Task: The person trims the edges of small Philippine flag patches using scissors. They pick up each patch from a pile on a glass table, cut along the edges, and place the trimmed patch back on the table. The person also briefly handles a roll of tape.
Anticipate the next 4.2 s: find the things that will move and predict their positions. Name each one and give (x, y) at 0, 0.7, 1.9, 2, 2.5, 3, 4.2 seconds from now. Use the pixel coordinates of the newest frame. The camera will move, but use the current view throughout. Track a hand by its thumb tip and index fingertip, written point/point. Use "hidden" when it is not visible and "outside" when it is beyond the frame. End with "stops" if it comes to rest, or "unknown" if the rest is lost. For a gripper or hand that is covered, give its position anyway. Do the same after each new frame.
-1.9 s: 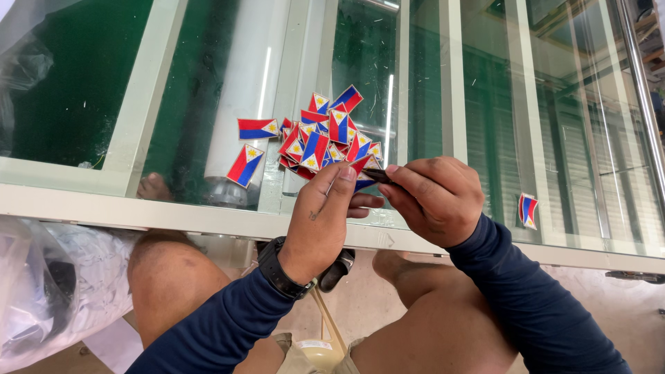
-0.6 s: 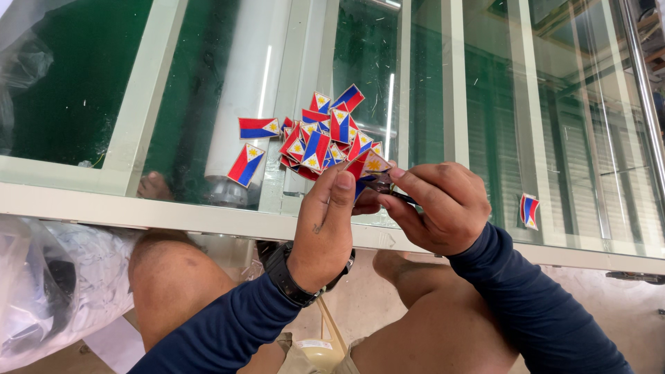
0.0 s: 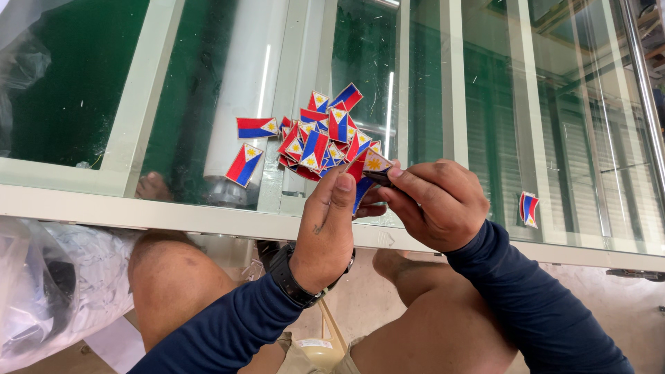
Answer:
Philippine flag patch: (366, 172) (380, 175) (368, 196) (373, 203) (369, 196) (371, 204) (375, 205)
small black thread snips: (382, 179) (451, 159) (423, 185) (430, 182) (421, 179) (414, 191) (425, 185)
left hand: (341, 177)/(378, 172) (365, 197)/(374, 135) (375, 210)/(372, 185) (383, 212)/(381, 185) (366, 207)/(371, 184) (373, 212)/(377, 188) (375, 214)/(381, 192)
right hand: (380, 185)/(394, 170) (436, 167)/(406, 153) (384, 201)/(394, 173) (398, 172)/(402, 168) (410, 186)/(414, 168) (400, 200)/(407, 177) (411, 191)/(415, 175)

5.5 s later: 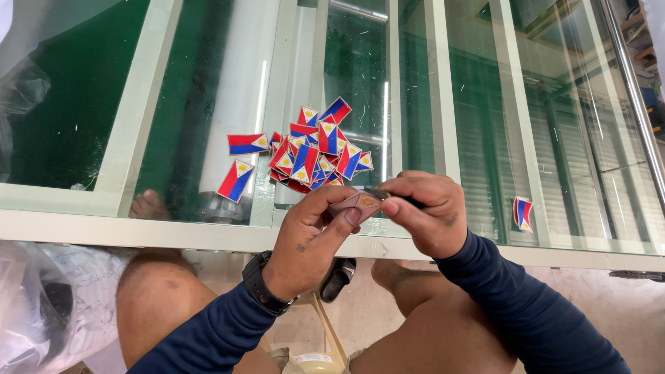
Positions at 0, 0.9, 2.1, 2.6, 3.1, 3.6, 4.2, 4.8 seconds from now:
Philippine flag patch: (354, 206) (343, 202) (343, 201) (342, 201) (343, 199) (339, 191) (340, 198) (342, 199)
small black thread snips: (389, 195) (389, 190) (390, 189) (383, 195) (420, 158) (390, 183) (383, 195) (381, 196)
left hand: (355, 213)/(361, 196) (338, 209)/(345, 186) (341, 208)/(351, 189) (339, 206)/(349, 190) (339, 207)/(348, 190) (332, 198)/(336, 184) (336, 201)/(340, 190) (336, 202)/(342, 189)
right hand: (385, 202)/(380, 194) (375, 201)/(386, 167) (378, 203)/(384, 168) (376, 208)/(378, 178) (409, 174)/(393, 156) (402, 180)/(370, 179) (373, 205)/(376, 188) (370, 207)/(373, 194)

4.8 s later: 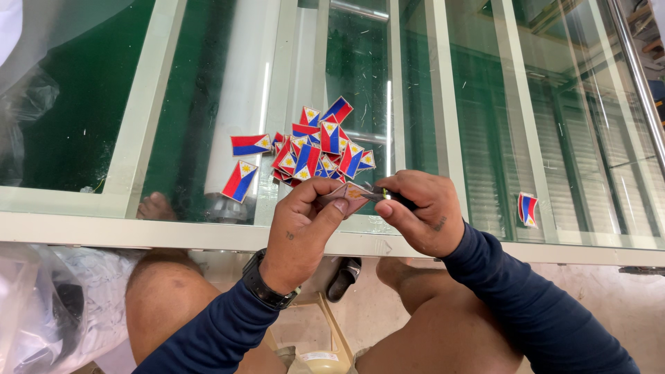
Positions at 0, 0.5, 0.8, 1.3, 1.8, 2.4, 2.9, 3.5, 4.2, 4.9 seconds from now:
Philippine flag patch: (347, 198) (349, 198) (351, 186) (341, 168) (341, 168) (342, 179) (386, 212) (369, 209) (372, 204) (372, 204)
small black thread snips: (386, 194) (384, 192) (403, 157) (393, 160) (407, 151) (399, 167) (393, 188) (457, 184) (425, 171) (389, 175)
roll of white tape: (426, 195) (426, 195) (426, 195) (426, 195) (426, 195) (426, 195) (426, 195) (424, 196) (371, 164) (363, 158)
left hand: (341, 202)/(347, 189) (345, 203)/(349, 190) (342, 190)/(336, 170) (330, 178)/(331, 167) (341, 186)/(327, 162) (341, 187)/(332, 173) (351, 220)/(368, 213) (356, 213)/(354, 188) (371, 184)/(372, 177) (361, 178)/(361, 174)
right hand: (375, 205)/(377, 193) (375, 201)/(376, 190) (406, 161)/(384, 168) (395, 171)/(376, 168) (400, 156)/(388, 166) (408, 150)/(373, 152) (389, 189)/(383, 196) (435, 181)/(446, 172) (397, 175)/(407, 154) (382, 185)/(391, 165)

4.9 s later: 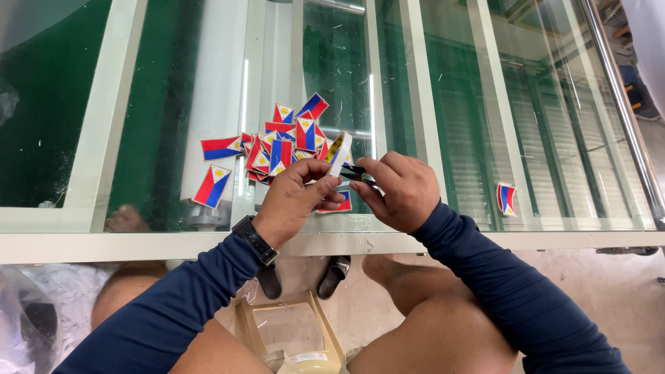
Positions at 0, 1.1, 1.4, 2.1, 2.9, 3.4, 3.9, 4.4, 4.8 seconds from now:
Philippine flag patch: (336, 203) (336, 203) (336, 203) (336, 203) (336, 203) (336, 203) (336, 203) (349, 213) (367, 194)
small black thread snips: (359, 175) (352, 172) (351, 172) (352, 169) (371, 161) (352, 167) (383, 161) (400, 152) (415, 177)
roll of white tape: (338, 157) (343, 153) (343, 154) (339, 153) (312, 180) (309, 179) (306, 179) stops
left hand: (333, 178)/(334, 173) (338, 177)/(342, 173) (339, 177)/(343, 173) (337, 173)/(333, 174) (303, 162)/(296, 149) (330, 167)/(335, 174) (342, 173)/(343, 176) (331, 224)/(347, 201) (347, 191)/(356, 187)
right hand: (353, 185)/(360, 164) (351, 180)/(358, 161) (352, 181)/(357, 163) (356, 176)/(360, 163) (363, 167)/(372, 156) (353, 174)/(358, 158) (359, 174)/(356, 170) (378, 160)/(379, 165) (395, 194)/(396, 197)

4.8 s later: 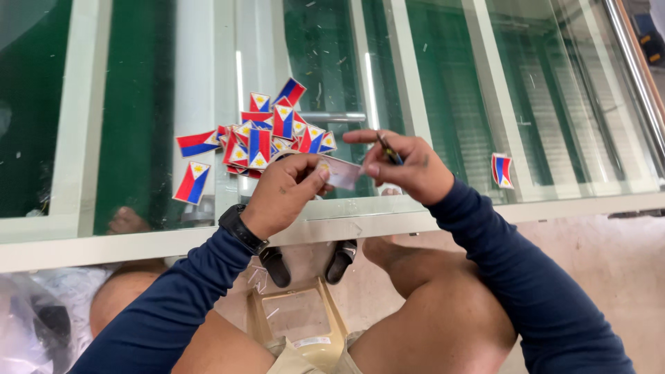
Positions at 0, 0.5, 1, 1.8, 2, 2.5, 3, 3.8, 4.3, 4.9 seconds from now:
Philippine flag patch: (339, 172) (300, 154) (279, 168) (312, 162) (317, 169) (315, 168) (313, 164) (312, 167) (319, 172) (319, 179)
small black thread snips: (390, 151) (359, 144) (369, 137) (348, 144) (347, 149) (342, 150) (339, 151) (351, 139) (346, 140) (337, 150)
left hand: (325, 173)/(334, 167) (301, 162)/(307, 152) (288, 147)/(297, 138) (314, 170)/(319, 158) (317, 172)/(325, 160) (317, 173)/(322, 168) (319, 165)/(322, 164) (311, 163)/(317, 167) (314, 172)/(328, 171) (313, 182)/(326, 180)
right hand: (370, 170)/(373, 173) (333, 159)/(334, 161) (347, 152)/(344, 153) (327, 158)/(330, 155) (330, 161)/(331, 158) (323, 160)/(329, 159) (320, 158)/(324, 155) (331, 150)/(337, 143) (325, 164)/(333, 162) (323, 168)/(323, 153)

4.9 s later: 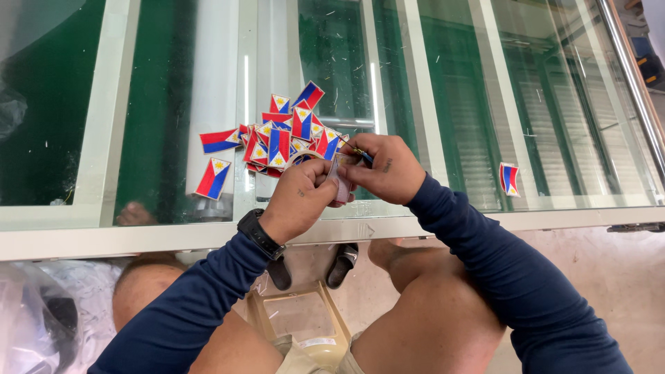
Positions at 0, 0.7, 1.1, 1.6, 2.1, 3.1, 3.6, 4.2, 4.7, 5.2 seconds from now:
Philippine flag patch: (341, 179) (338, 179) (333, 179) (329, 182) (335, 180) (336, 169) (239, 152) hidden hidden hidden
small black thread snips: (357, 152) (367, 151) (351, 164) (347, 166) (361, 155) (361, 146) (340, 160) (352, 158) (348, 167) (340, 169)
roll of white tape: (306, 166) (306, 166) (306, 166) (306, 166) hidden hidden (307, 175) (315, 171) (323, 172) (323, 173)
left hand: (333, 182)/(345, 181) (342, 174)/(340, 174) (341, 177)/(333, 179) (333, 183)/(334, 181) (336, 186)/(336, 181) (331, 163)/(337, 166) (235, 150)/(231, 135) (299, 197)/(290, 174) (310, 177)/(306, 168) (314, 183)/(308, 175)
right hand: (343, 169)/(344, 155) (351, 167)/(348, 165) (346, 179)/(345, 166) (346, 178)/(344, 167) (348, 171)/(344, 177) (341, 163)/(345, 160) (322, 162)/(327, 150) (330, 165)/(339, 152) (332, 176)/(340, 159) (334, 178)/(332, 159)

